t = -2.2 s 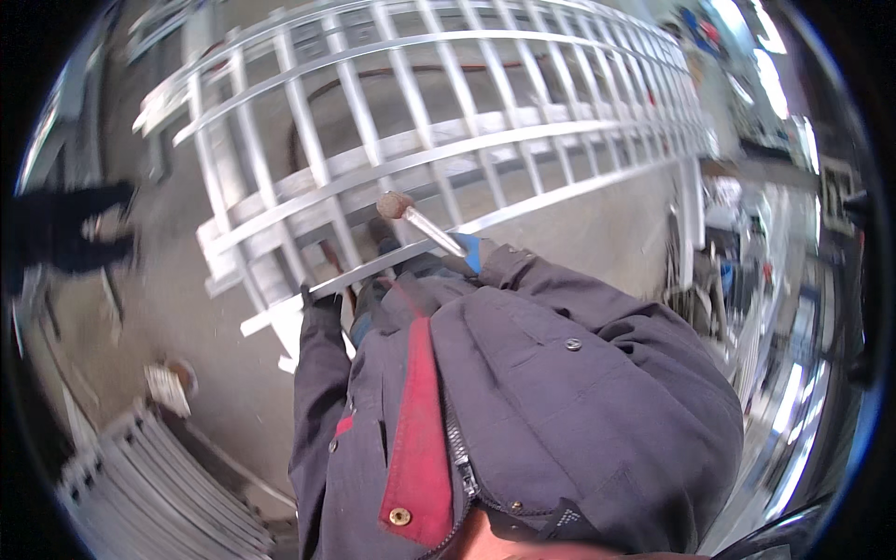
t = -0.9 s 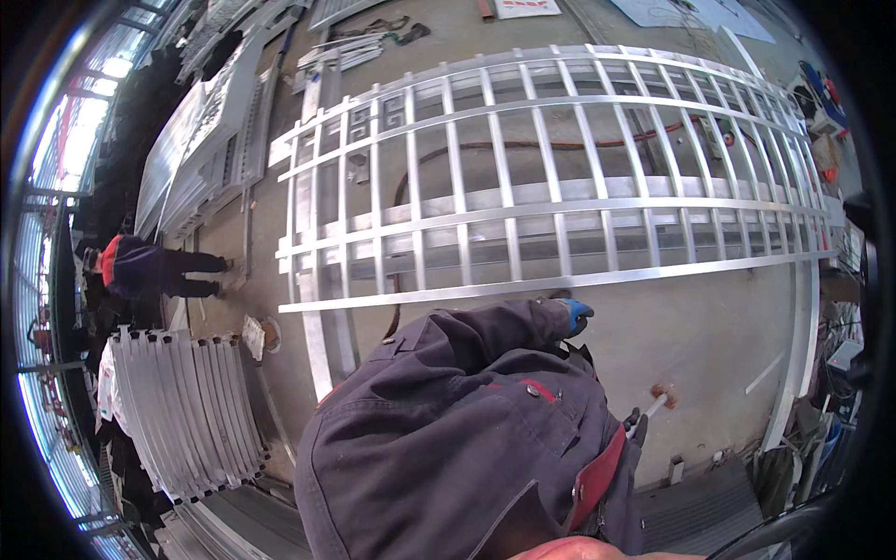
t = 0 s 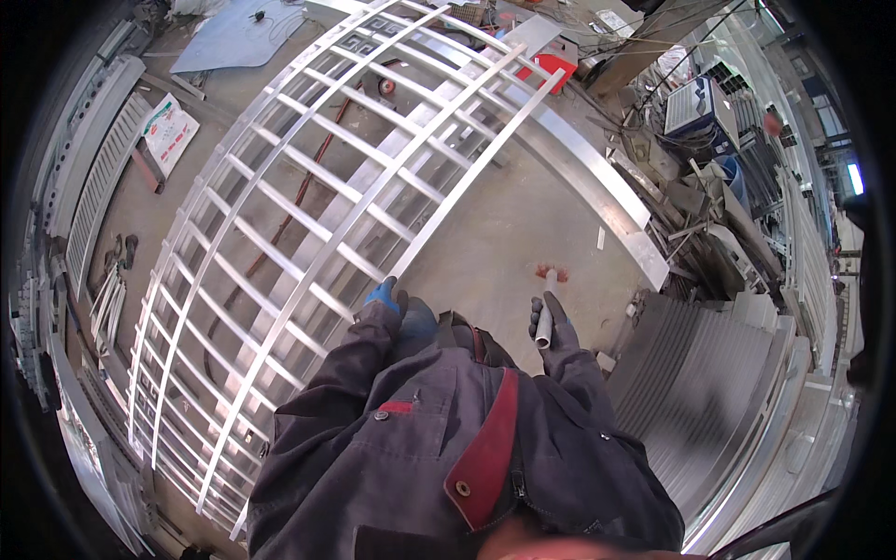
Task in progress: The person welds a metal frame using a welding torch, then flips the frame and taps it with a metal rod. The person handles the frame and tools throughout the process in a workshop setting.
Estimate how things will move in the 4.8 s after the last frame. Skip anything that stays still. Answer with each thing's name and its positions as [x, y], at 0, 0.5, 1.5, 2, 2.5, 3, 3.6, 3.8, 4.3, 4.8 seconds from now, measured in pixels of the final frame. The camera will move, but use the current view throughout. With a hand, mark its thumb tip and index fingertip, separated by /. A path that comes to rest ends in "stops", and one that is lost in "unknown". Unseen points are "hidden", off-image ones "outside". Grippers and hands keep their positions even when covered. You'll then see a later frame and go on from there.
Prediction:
hammer with metal tube handle: [549, 297] [548, 150] [509, 84] [522, 85] [528, 91] [577, 154] [572, 155] [575, 146] hidden hidden
left hand: [404, 293]/[392, 280] [467, 205]/[453, 184] [466, 221]/[453, 223] [474, 216]/[461, 222] [471, 200]/[459, 206] [458, 200]/[437, 200] [494, 179]/[473, 179] [492, 212]/[477, 202] [475, 380]/[459, 375] [477, 485]/[472, 480]
right hand: [550, 297]/[540, 301] [552, 148]/[538, 158] [511, 78]/[503, 83] [524, 84]/[518, 90] [525, 82]/[521, 92] [591, 179]/[594, 160] [588, 171]/[589, 167] [578, 169]/[578, 167] [506, 250]/[508, 246] [402, 341]/[401, 330]

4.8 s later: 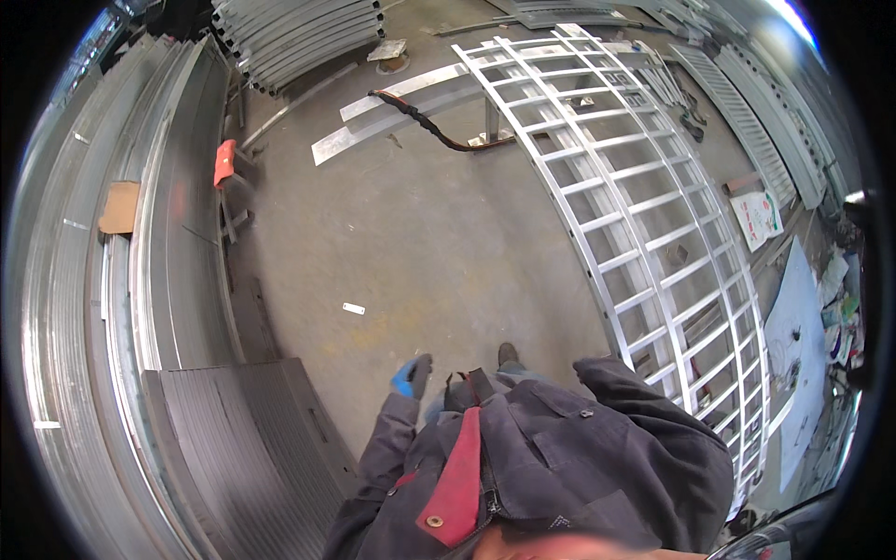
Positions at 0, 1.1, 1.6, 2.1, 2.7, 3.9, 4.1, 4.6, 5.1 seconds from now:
left hand: [425, 361]/[426, 356] [178, 67]/[177, 68] [190, 37]/[190, 38] [251, 28]/[256, 20] [331, 19]/[335, 19] outside outside outside outside
right hand: [575, 367]/[579, 369] [401, 193]/[409, 199] [359, 148]/[362, 153] [329, 159]/[331, 165] [372, 77]/[372, 86] [508, 24]/[508, 29] [501, 27]/[498, 33] [586, 32]/[583, 39] [627, 32]/[624, 36]

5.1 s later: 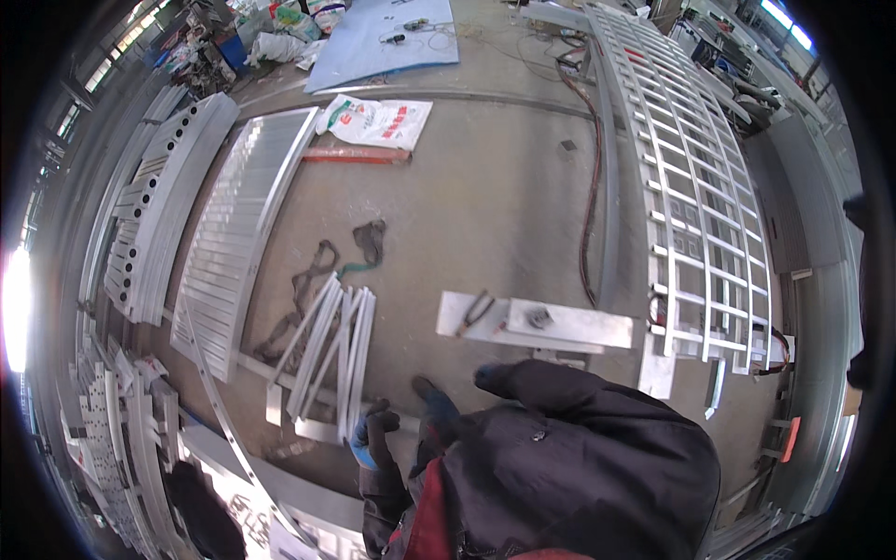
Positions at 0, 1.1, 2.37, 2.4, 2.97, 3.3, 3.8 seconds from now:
left hand: [373, 416]/[384, 406] [372, 106]/[378, 98] outside outside outside outside outside
right hand: [475, 385]/[481, 384] [455, 183]/[461, 195] [514, 49]/[515, 54] [515, 49]/[516, 55] outside [521, 9]/[524, 13] [524, 7]/[529, 12]

